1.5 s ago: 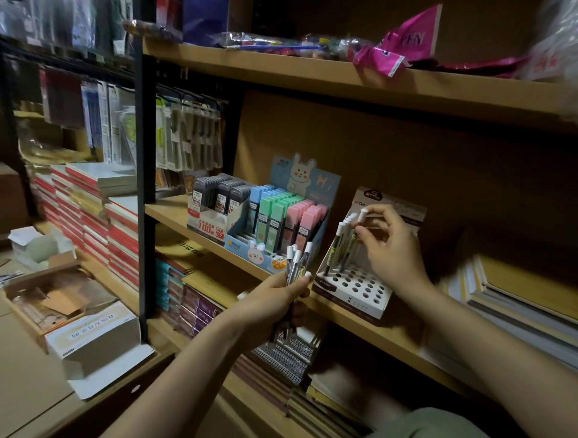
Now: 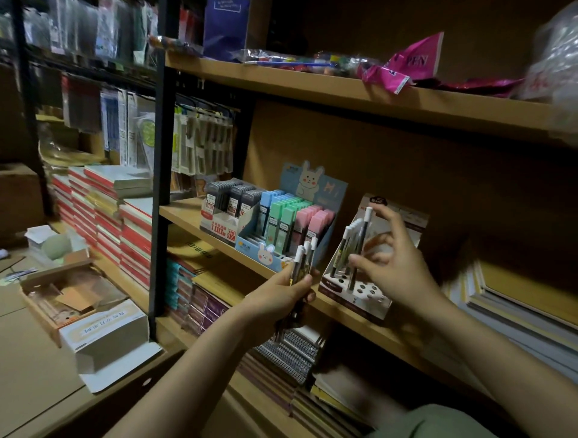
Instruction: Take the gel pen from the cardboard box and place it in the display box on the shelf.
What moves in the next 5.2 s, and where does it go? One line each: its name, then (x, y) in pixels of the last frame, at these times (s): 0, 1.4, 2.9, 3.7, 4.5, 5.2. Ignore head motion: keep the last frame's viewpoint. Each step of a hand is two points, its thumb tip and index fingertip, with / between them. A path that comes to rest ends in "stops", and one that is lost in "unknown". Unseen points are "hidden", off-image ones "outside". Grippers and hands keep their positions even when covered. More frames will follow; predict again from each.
bunch of white-capped gel pens: (296, 285) (298, 291) (301, 286) (301, 285) (314, 290) (327, 296)
white-capped gel pen: hidden hidden hidden (391, 236) (369, 248) hidden
left hand: (312, 276)/(321, 274) (313, 284)/(323, 280) (314, 278)/(322, 275) (317, 272)/(327, 265) (325, 283)/(338, 280) (342, 279)/(359, 277)
right hand: (349, 257)/(371, 200) (352, 241)/(357, 227) (352, 241)/(359, 230) (399, 214)/(404, 200) (375, 227)/(377, 219) (350, 249)/(350, 231)

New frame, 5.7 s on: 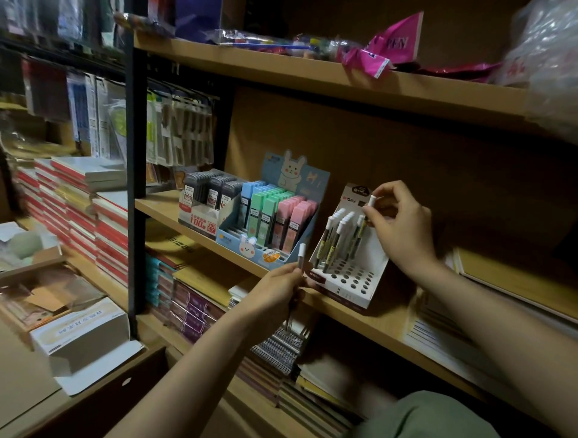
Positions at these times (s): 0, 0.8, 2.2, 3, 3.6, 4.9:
white-capped gel pen: (295, 284) (301, 277) (356, 239) (351, 242) hidden hidden
left hand: (304, 268)/(320, 268) (303, 275)/(313, 264) (330, 306)/(332, 273) (328, 312)/(332, 274) (242, 365)/(251, 360) outside
right hand: (364, 206)/(371, 193) (359, 213)/(369, 210) (363, 217)/(370, 214) (355, 221)/(362, 215) (275, 334)/(273, 327) outside

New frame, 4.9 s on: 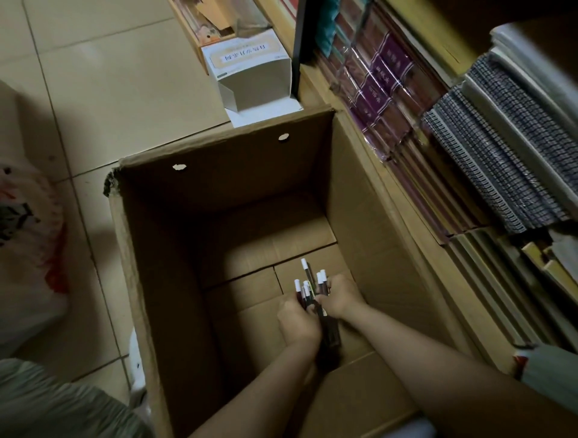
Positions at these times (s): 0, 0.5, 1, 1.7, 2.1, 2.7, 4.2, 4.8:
bunch of white-capped gel pens: (316, 307) (306, 277) hidden hidden hidden hidden hidden hidden
left hand: (308, 305)/(304, 295) (315, 243)/(318, 239) unknown
right hand: (318, 295)/(320, 294) (341, 249)/(336, 238) unknown

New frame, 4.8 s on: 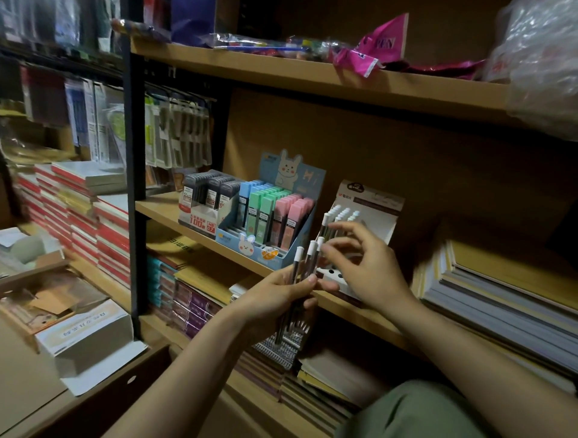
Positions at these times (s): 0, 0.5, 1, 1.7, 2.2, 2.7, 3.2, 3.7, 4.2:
bunch of white-capped gel pens: (296, 289) (279, 289) (285, 284) (298, 280) (305, 281) (304, 284) (319, 280) hidden hidden
white-capped gel pen: hidden (352, 244) (351, 248) (349, 248) (347, 237) (338, 244) hidden hidden hidden
white-capped gel pen: hidden hidden hidden hidden hidden hidden (329, 265) (375, 226) (363, 232)
white-capped gel pen: hidden hidden hidden hidden hidden hidden hidden (297, 268) (310, 271)
left hand: (318, 277)/(334, 279) (297, 268)/(301, 272) (297, 278)/(299, 253) (303, 284)/(309, 256) (310, 285)/(317, 260) (310, 284)/(316, 260) (329, 280)/(339, 265) (304, 259)/(315, 258) (313, 268)/(322, 266)
right hand: (323, 246)/(326, 226) (350, 220)/(365, 205) (351, 238)/(358, 218) (349, 236)/(357, 224) (352, 220)/(361, 206) (337, 230)/(346, 221) (332, 245)/(336, 220) (381, 202)/(379, 188) (366, 212)/(371, 198)

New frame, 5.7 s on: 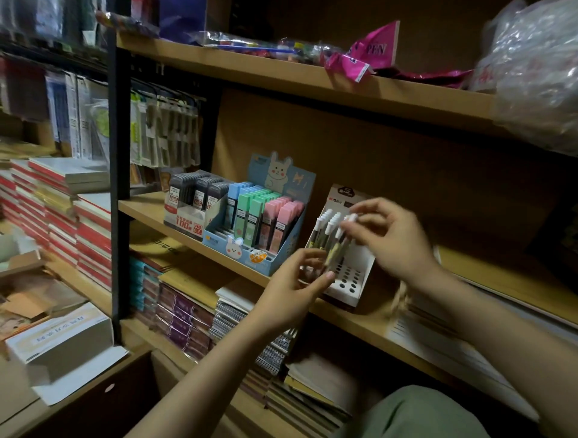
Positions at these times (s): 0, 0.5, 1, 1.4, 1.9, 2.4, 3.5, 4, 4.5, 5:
white-capped gel pen: (335, 247) (350, 238) (348, 241) (346, 247) hidden hidden hidden hidden hidden hidden
white-capped gel pen: hidden hidden hidden hidden outside outside (245, 329) (342, 301) (338, 284) (349, 239)
white-capped gel pen: hidden hidden hidden hidden outside outside (182, 344) (298, 282) (308, 271) (301, 262)
left hand: (330, 272)/(330, 255) (324, 310)/(326, 273) (318, 304)/(326, 272) (319, 306)/(327, 273) outside outside (196, 321)/(209, 319) (324, 286)/(327, 294) (326, 273)/(333, 281) (304, 260)/(320, 260)
right hand: (344, 226)/(346, 212) (355, 217)/(357, 209) (353, 219)/(355, 210) (352, 227)/(352, 218) (219, 420)/(220, 416) outside (232, 342)/(233, 279) (318, 306)/(326, 238) (332, 256)/(337, 235) (351, 224)/(356, 206)

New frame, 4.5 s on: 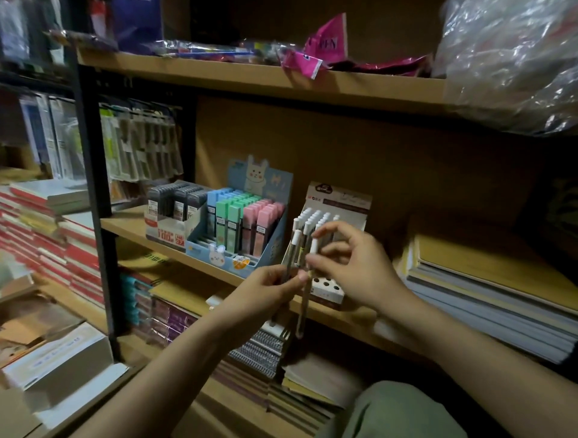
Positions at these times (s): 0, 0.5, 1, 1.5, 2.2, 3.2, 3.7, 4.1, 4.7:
white-capped gel pen: (306, 287) (322, 239) (326, 243) hidden hidden hidden hidden hidden hidden
white-capped gel pen: (286, 274) (280, 265) (280, 266) (302, 255) (329, 243) (328, 239) hidden hidden hidden
left hand: (304, 274)/(313, 282) (284, 263)/(299, 261) (281, 270)/(296, 266) (295, 271)/(308, 266) (306, 303)/(306, 272) (297, 266)/(298, 225) (319, 260)/(324, 206) (312, 255)/(322, 200) (180, 190)/(181, 168)
right hand: (308, 256)/(311, 235) (328, 221)/(331, 203) (332, 229)/(336, 212) (328, 229)/(330, 208) (334, 229)/(339, 212) (340, 231)/(342, 197) (323, 261)/(317, 204) (318, 236)/(315, 198) (190, 177)/(199, 173)

